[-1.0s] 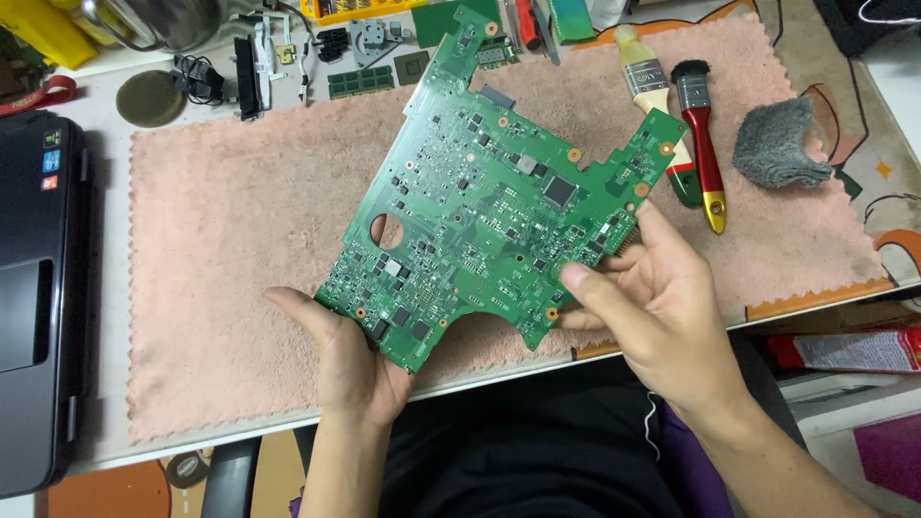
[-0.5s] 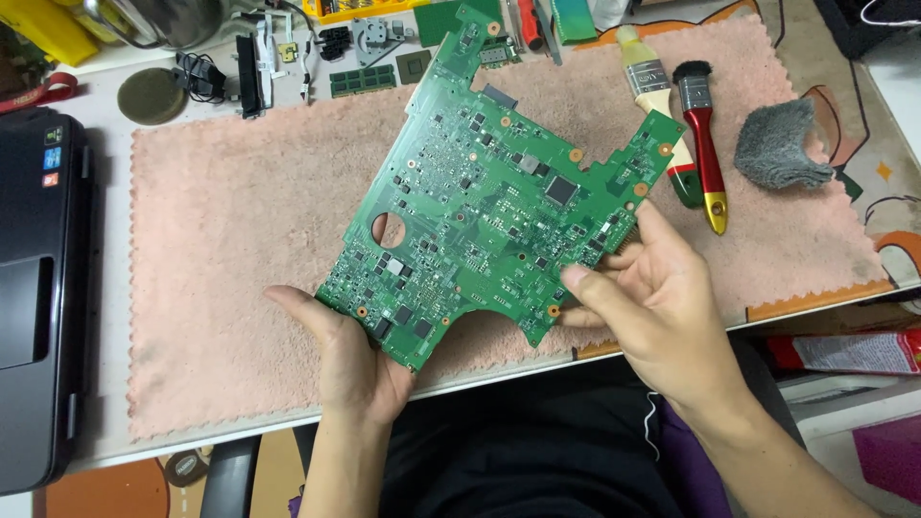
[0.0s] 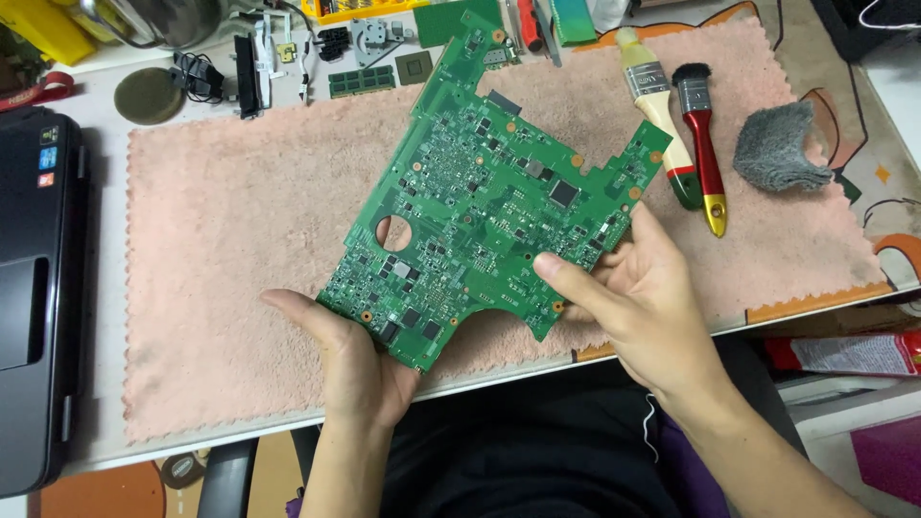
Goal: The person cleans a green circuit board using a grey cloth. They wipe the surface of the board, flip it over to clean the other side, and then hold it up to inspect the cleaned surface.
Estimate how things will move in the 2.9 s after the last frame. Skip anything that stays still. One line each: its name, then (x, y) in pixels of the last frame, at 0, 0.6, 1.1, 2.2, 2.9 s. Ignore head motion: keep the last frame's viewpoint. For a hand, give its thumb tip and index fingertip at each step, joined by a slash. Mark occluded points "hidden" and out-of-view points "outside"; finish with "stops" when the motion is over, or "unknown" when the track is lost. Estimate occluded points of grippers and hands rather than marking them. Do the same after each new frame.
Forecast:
right hand: (544, 263)/(568, 191) (569, 279)/(577, 199) (569, 276)/(583, 188) (539, 259)/(568, 181) (581, 281)/(592, 182)

